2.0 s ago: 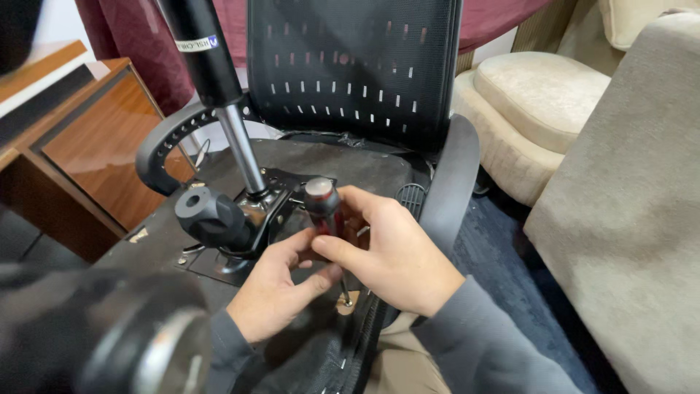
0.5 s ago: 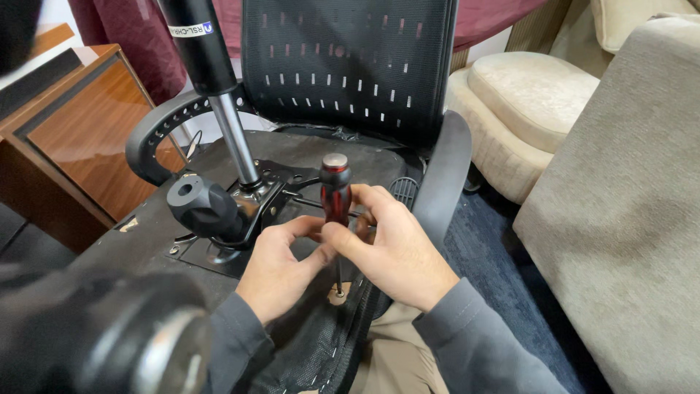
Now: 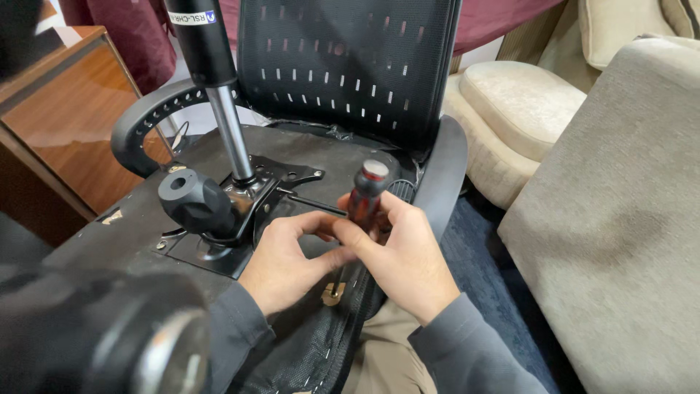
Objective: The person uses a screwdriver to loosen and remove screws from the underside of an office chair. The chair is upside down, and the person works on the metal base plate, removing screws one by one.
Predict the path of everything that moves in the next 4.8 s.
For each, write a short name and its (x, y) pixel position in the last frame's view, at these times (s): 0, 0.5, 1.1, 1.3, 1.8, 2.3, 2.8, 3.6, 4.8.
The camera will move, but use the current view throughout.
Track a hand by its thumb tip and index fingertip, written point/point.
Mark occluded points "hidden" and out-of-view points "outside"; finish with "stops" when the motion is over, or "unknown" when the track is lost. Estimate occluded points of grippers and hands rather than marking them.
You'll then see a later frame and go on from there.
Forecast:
red and black screwdriver: (359, 219) (351, 213) (337, 212) (335, 214) (336, 209) (346, 219) (336, 211) (344, 211) (332, 217)
left hand: (347, 254)/(344, 233) (345, 252)/(342, 231) (339, 241)/(341, 224) (335, 252)/(334, 229) (336, 242)/(343, 222) (332, 250)/(340, 222) (328, 236)/(338, 215) (333, 250)/(326, 230) (334, 257)/(341, 237)
right hand: (340, 230)/(343, 207) (331, 222)/(337, 202) (324, 222)/(321, 201) (322, 224)/(326, 198) (329, 215)/(323, 196) (323, 233)/(342, 206) (330, 216)/(327, 198) (327, 223)/(330, 197) (325, 228)/(317, 192)

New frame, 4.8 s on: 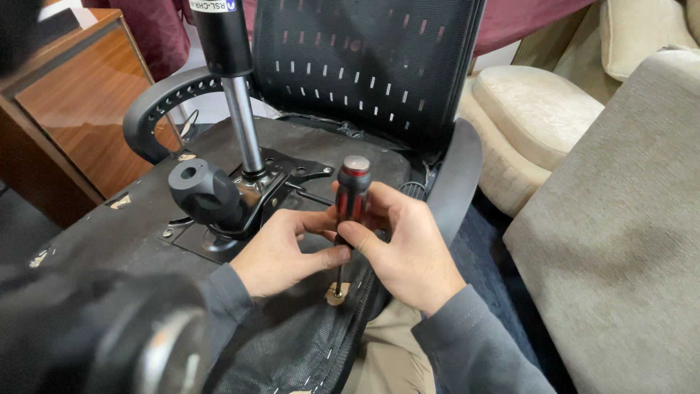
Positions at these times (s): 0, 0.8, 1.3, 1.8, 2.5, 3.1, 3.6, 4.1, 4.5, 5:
red and black screwdriver: (349, 219) (362, 214) (349, 214) (361, 216) (358, 218) (359, 217) (336, 222) (354, 219) (352, 218) (350, 213)
left hand: (348, 259)/(355, 239) (352, 240)/(361, 231) (354, 249)/(355, 224) (352, 256)/(344, 229) (350, 258)/(355, 235) (350, 248)/(355, 236) (352, 262)/(358, 240) (350, 253)/(357, 236) (348, 255)/(349, 231) (348, 254)/(352, 231)
right hand: (343, 229)/(337, 192) (354, 221)/(355, 180) (340, 228)/(335, 199) (338, 226)/(342, 198) (344, 229)/(343, 196) (349, 230)/(343, 185) (336, 236)/(330, 207) (346, 230)/(340, 187) (342, 230)/(347, 190) (345, 220)/(345, 195)

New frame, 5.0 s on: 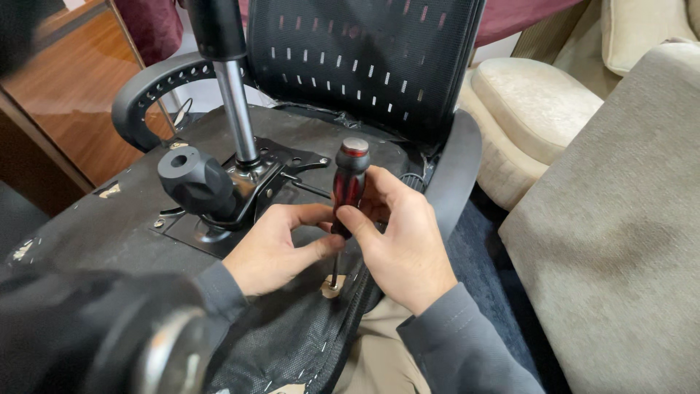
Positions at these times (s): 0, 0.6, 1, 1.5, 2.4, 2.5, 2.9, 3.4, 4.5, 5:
red and black screwdriver: (346, 205) (355, 204) (345, 205) (378, 208) (401, 216) (369, 240) (366, 278) (373, 280) (365, 276) (335, 327)
small metal screw: (332, 287) (332, 285) (333, 286) (334, 285) (342, 285) (339, 285) (335, 283) (300, 259) (293, 231) (293, 231)
left hand: (343, 246)/(348, 223) (347, 249)/(341, 221) (345, 243)/(346, 209) (331, 258)/(341, 234) (337, 293)/(336, 283) (334, 290)/(333, 281) (330, 280)/(337, 275) (289, 252)/(292, 242) (267, 376)/(278, 361) outside/(279, 385)
right hand: (341, 211)/(340, 185) (339, 209)/(344, 182) (336, 217)/(338, 182) (352, 210)/(368, 171) (382, 233)/(381, 204) (367, 261)/(360, 243) (340, 289)/(345, 280) (348, 287)/(358, 282) (352, 261)/(356, 252) (332, 298)/(335, 294)

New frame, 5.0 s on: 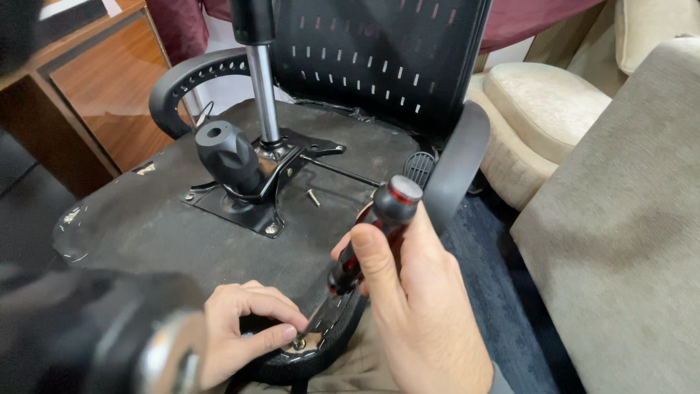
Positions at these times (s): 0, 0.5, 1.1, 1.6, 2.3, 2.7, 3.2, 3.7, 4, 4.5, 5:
red and black screwdriver: (359, 254) (349, 271) (336, 264) (342, 253) (334, 260) (344, 252) (335, 250) (338, 240) (329, 240) (333, 245) (369, 240)
left hand: (292, 335)/(302, 326) (298, 336)/(300, 326) (320, 298)/(333, 285) (329, 279)/(347, 269) (318, 298)/(344, 284) (326, 287)/(344, 272) (317, 290)/(336, 275) (318, 278)/(337, 266) (309, 266)/(332, 252) (315, 283)/(336, 257) (298, 325)/(310, 304)
right hand: (358, 225)/(358, 230) (344, 252)/(349, 239) (320, 276)/(318, 238) (327, 262)/(332, 219) (314, 274)/(321, 229) (322, 258)/(336, 208) (306, 258)/(325, 222) (309, 248)/(325, 213) (307, 246)/(320, 203) (306, 251)/(318, 219) (361, 230)/(369, 214)

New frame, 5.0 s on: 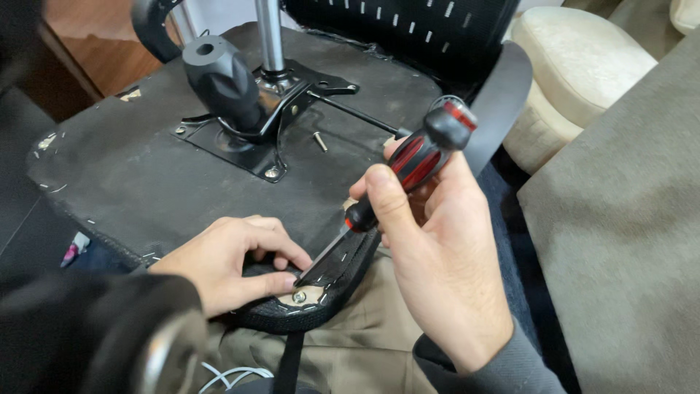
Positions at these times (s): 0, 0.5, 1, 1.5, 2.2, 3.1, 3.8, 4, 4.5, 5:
red and black screwdriver: (385, 192) (384, 221) (372, 219) (349, 220) (365, 221) (363, 219) (367, 220) (369, 218) (376, 220) (368, 215)
small metal screw: (300, 297) (300, 297) (304, 312) (301, 311) (306, 306) stops
left hand: (294, 286)/(308, 264) (293, 301)/(305, 287) (314, 277)/(328, 234) (329, 256)/(347, 231) (351, 265)/(357, 222) (339, 270)/(341, 241) (350, 252)/(357, 237) (347, 264)/(360, 235) (352, 255)/(367, 239) (352, 254)/(364, 233)
right hand: (377, 179)/(387, 161) (366, 209)/(384, 186) (340, 222)/(364, 171) (339, 231)/(365, 214) (344, 220)/(371, 171) (341, 216)/(369, 176) (346, 218)/(375, 181) (348, 219)/(377, 191) (355, 211)/(381, 200) (351, 221)/(386, 168)

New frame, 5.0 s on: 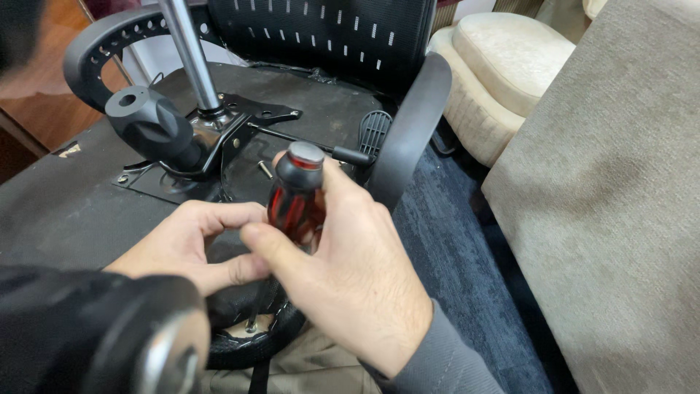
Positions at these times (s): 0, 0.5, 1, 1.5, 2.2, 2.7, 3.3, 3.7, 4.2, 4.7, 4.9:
red and black screwdriver: (284, 230) (282, 235) (279, 227) (284, 229) (291, 230) (290, 241) (274, 236) (269, 230) (255, 232) stops
left hand: (277, 270)/(295, 248) (280, 289)/(285, 253) (264, 272)/(290, 251) (265, 272)/(292, 249) (271, 274)/(293, 254) (275, 294)/(293, 266) (269, 291)/(277, 261) (268, 288)/(270, 251) (254, 291)/(277, 248) (246, 281)/(276, 247) (261, 289)/(262, 252)
right hand: (252, 237)/(288, 183) (240, 236)/(273, 207) (253, 240)/(279, 212) (253, 232)/(280, 210) (261, 231)/(292, 221) (262, 232)/(290, 206) (245, 245)/(274, 212) (240, 241)/(271, 215) (238, 259)/(248, 202) (238, 252)/(248, 209) (228, 249)/(260, 220)

